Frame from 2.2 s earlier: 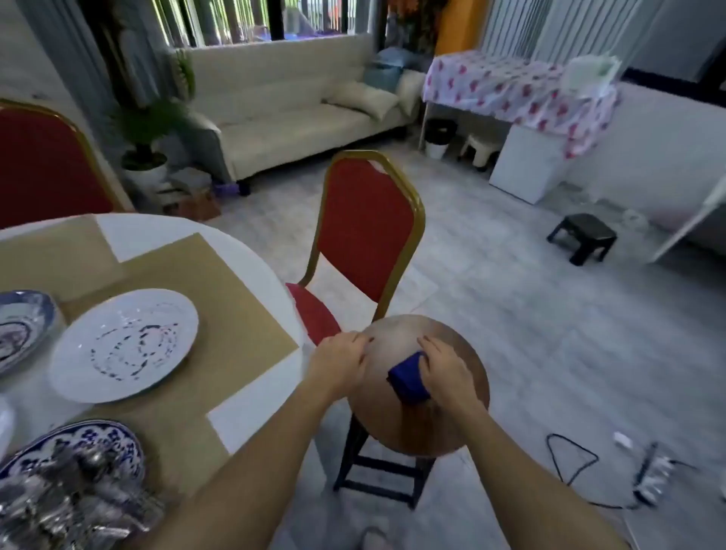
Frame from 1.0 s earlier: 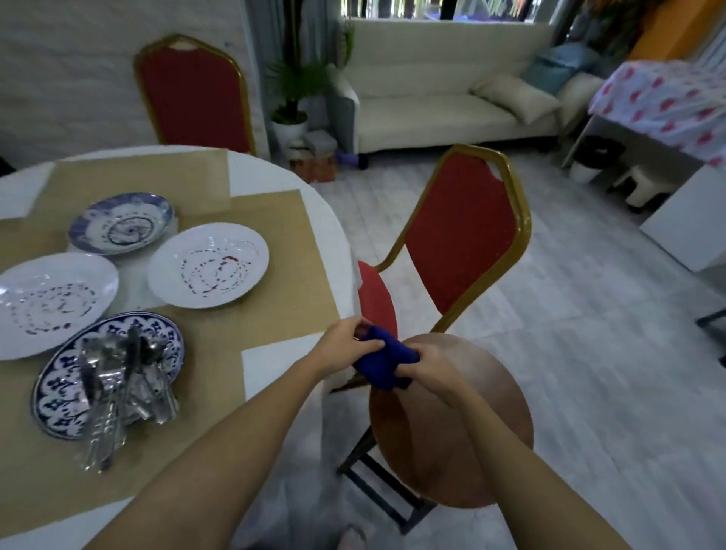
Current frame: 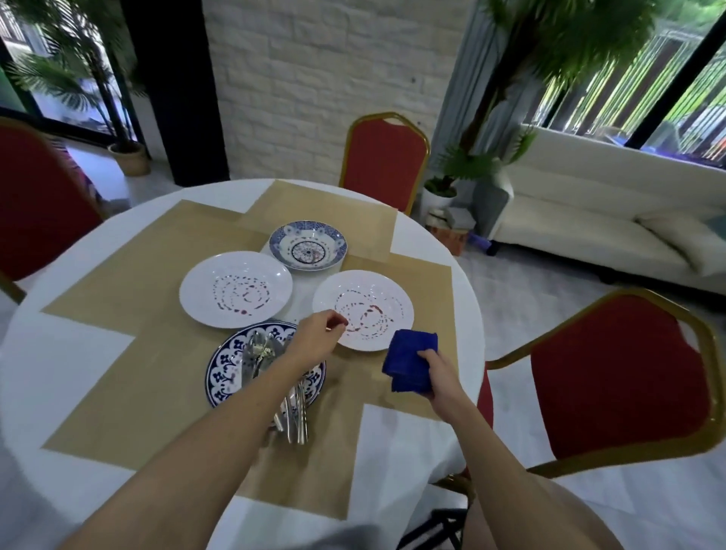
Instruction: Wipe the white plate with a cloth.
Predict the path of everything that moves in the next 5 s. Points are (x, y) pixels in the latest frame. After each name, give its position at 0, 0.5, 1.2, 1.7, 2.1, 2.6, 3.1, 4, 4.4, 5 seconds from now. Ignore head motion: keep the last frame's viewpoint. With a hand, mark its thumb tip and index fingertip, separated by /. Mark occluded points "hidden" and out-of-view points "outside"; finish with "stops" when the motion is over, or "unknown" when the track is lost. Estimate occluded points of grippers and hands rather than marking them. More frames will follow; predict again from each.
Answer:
blue cloth: (411, 359) (411, 326) (411, 319) (422, 266) (426, 230) (372, 252) (399, 266) (372, 268) (420, 248) (407, 266)
white plate: (363, 310) (362, 308) (366, 300) (371, 245) (369, 247) (388, 250) (378, 246) (376, 232) (385, 249) (382, 246)
left hand: (342, 324)/(345, 321) (328, 309)/(321, 286) (333, 301)/(327, 268) (336, 248)/(331, 224) (326, 237)/(320, 212) (339, 236)/(334, 206) (335, 229)/(329, 198) (330, 222)/(327, 190) (335, 229)/(332, 199) (332, 224)/(333, 195)
right hand: (416, 353)/(413, 347) (414, 311)/(417, 321) (412, 301)/(416, 311) (423, 249)/(422, 261) (428, 225)/(425, 219) (365, 266)/(360, 241) (390, 274)/(390, 254) (352, 281)/(363, 257) (419, 258)/(413, 235) (408, 280)/(394, 256)

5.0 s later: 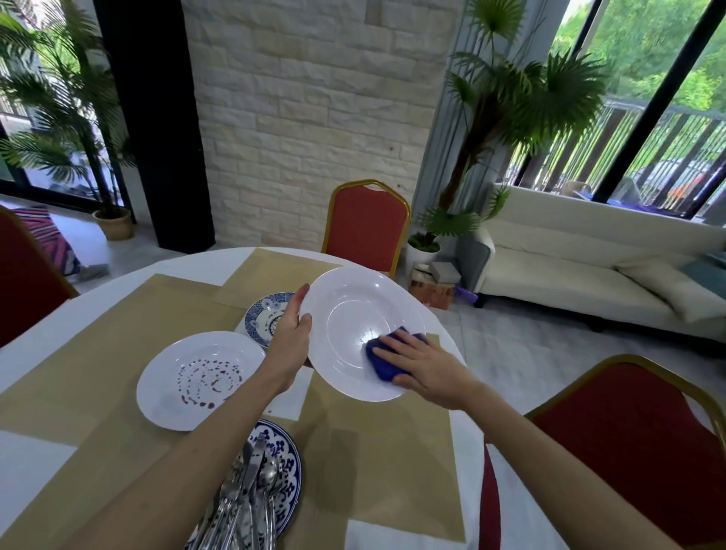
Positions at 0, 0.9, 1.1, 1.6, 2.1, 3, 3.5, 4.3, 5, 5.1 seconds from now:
blue cloth: (390, 355) (401, 288) (403, 324) (404, 342) (358, 348) (404, 331) (366, 367) (442, 291) (392, 277) (412, 272)
white plate: (362, 332) (393, 342) (368, 323) (368, 325) (379, 333) (368, 341) (365, 332) (393, 338) (377, 331) (379, 318)
left hand: (306, 313)/(307, 281) (331, 315)/(334, 285) (315, 310)/(309, 277) (316, 308)/(311, 274) (318, 306)/(321, 279) (312, 308)/(318, 279) (304, 305)/(307, 277) (346, 301)/(359, 296) (328, 295)/(339, 286) (320, 291)/(330, 280)
right hand: (391, 373)/(375, 342) (391, 305)/(396, 270) (394, 336)/(400, 307) (403, 355)/(393, 330) (363, 363)/(345, 335) (404, 347)/(391, 326) (362, 401)/(350, 343) (433, 293)/(444, 268) (387, 282)/(390, 255) (407, 272)/(411, 250)

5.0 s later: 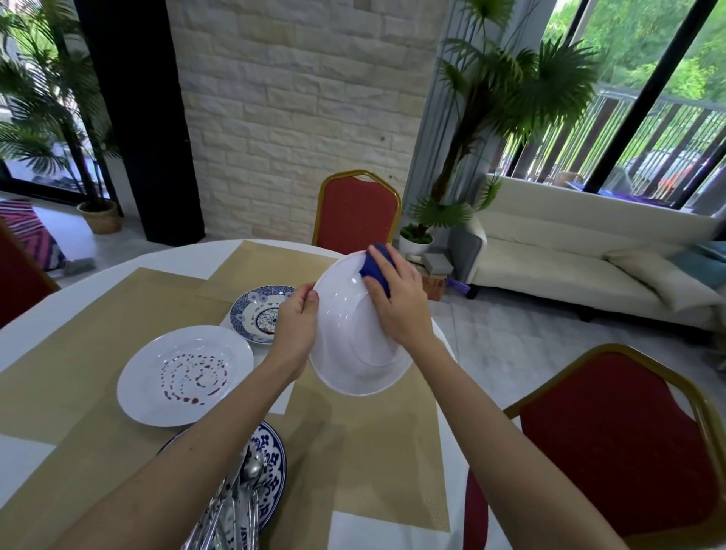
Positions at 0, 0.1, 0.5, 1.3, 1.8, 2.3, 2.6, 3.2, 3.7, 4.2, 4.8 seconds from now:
blue cloth: (375, 269) (397, 264) (362, 331) (419, 310) (406, 297) (369, 360) (406, 308) (405, 316) (430, 323) (439, 319) (416, 345)
white plate: (361, 324) (363, 311) (343, 303) (351, 305) (364, 315) (348, 314) (382, 337) (371, 341) (377, 352) (370, 322) (349, 325)
left hand: (311, 288)/(322, 278) (302, 285)/(312, 273) (298, 289)/(309, 284) (287, 289)/(302, 283) (323, 277)/(332, 304) (301, 300)/(296, 287) (326, 296)/(333, 283) (321, 300)/(330, 285) (321, 313)/(324, 295) (319, 300)/(310, 314) (296, 310)/(309, 308)
right hand: (371, 274)/(374, 247) (391, 263)/(396, 241) (350, 341)/(353, 311) (415, 307)/(430, 283) (375, 316)/(389, 285) (367, 380)/(353, 341) (394, 323)/(396, 288) (394, 332)/(393, 297) (414, 313)/(419, 315) (419, 331)/(437, 303) (412, 347)/(412, 320)

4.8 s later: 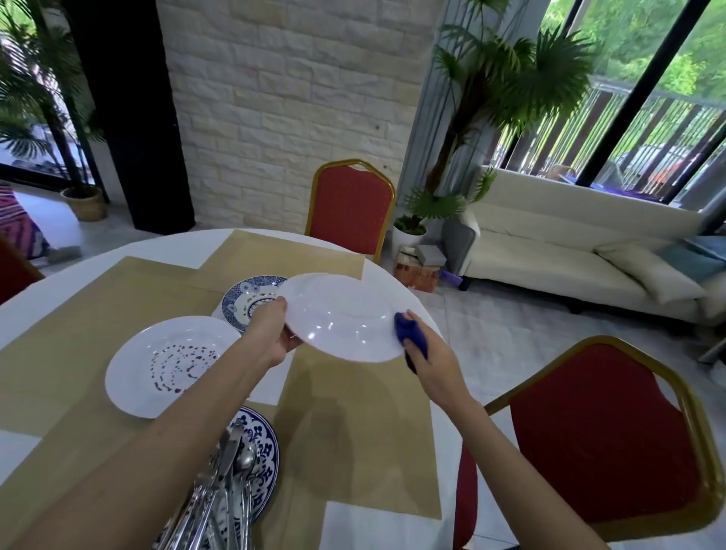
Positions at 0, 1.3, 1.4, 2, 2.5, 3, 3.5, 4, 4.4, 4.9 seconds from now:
blue cloth: (410, 337) (387, 312) (377, 334) (414, 374) (415, 404) (423, 384) (326, 362) (262, 357) (245, 368) (224, 351)
white plate: (343, 316) (351, 333) (346, 332) (354, 361) (357, 374) (361, 376) (370, 375) stops
white plate: (176, 366) (176, 366) (176, 366) (176, 366) (176, 366) (176, 366) (176, 366) (176, 366) (173, 363) (141, 331)
left hand: (289, 301)/(302, 299) (303, 291)/(321, 294) (302, 293)/(316, 292) (338, 379)/(366, 367) (329, 410)/(358, 398) (332, 412)/(346, 388) (167, 395)/(170, 366) (117, 400)/(76, 391) (135, 396)/(109, 392) (94, 353)/(70, 340)
right hand: (406, 339)/(406, 312) (382, 319)/(392, 291) (371, 340)/(380, 306) (400, 364)/(409, 366) (399, 397)/(419, 400) (412, 382)/(424, 380) (320, 343)/(325, 351) (245, 353)/(260, 347) (228, 372)/(245, 363) (207, 351)/(222, 346)

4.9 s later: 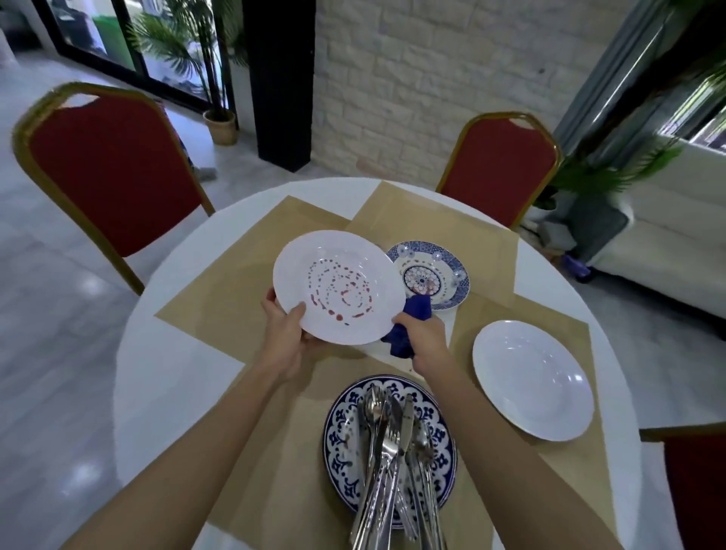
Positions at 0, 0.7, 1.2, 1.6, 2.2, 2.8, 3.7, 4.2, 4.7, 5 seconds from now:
blue cloth: (410, 323) (347, 316) (371, 299) (411, 248) (423, 286) (432, 285) (403, 247) (450, 245) (455, 289) (420, 252)
white plate: (339, 287) (373, 296) (347, 271) (381, 286) (369, 262) (393, 264) (437, 292) (430, 309) (403, 317) (427, 336)
left hand: (305, 302)/(283, 284) (304, 285)/(308, 263) (276, 250)/(285, 224) (306, 253)/(320, 232) (305, 236)/(312, 211) (327, 226)/(338, 207) (364, 237)/(385, 237) (361, 249)/(379, 241) (340, 259)/(358, 251) (363, 264)/(384, 260)
right hand: (393, 319)/(406, 317) (343, 337)/(330, 297) (358, 314)/(363, 278) (391, 264)/(405, 227) (425, 301)/(422, 265) (425, 307)/(417, 266) (394, 270)/(390, 222) (430, 263)/(436, 225) (440, 310)/(440, 282) (408, 274)/(403, 230)

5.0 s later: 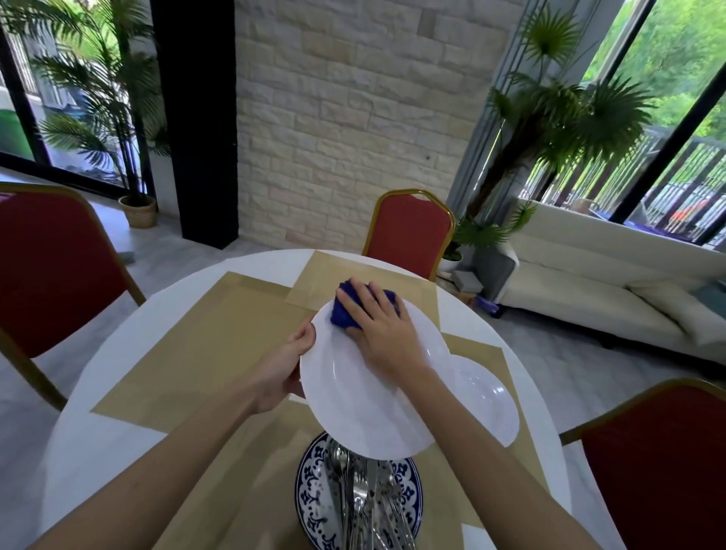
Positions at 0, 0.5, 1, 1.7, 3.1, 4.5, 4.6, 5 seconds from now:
blue cloth: (360, 306) (377, 357) (402, 336) (366, 325) (335, 325) (385, 315) (361, 338) (346, 285)
white plate: (375, 374) (346, 331) (361, 345) (367, 367) (328, 296) (327, 315) (319, 314) (333, 328)
left hand: (316, 321)/(332, 316) (296, 312)/(305, 293) (302, 316)/(313, 303) (306, 322)/(325, 320) (284, 303)/(291, 286) (272, 306)/(279, 290) (270, 307)/(280, 293) (280, 313)/(286, 298)
right hand: (353, 325)/(343, 290) (367, 370)/(374, 338) (390, 349)/(394, 332) (356, 344)/(351, 310) (324, 346)/(331, 314) (384, 317)/(382, 299) (357, 347)/(363, 318) (346, 294)/(345, 269)

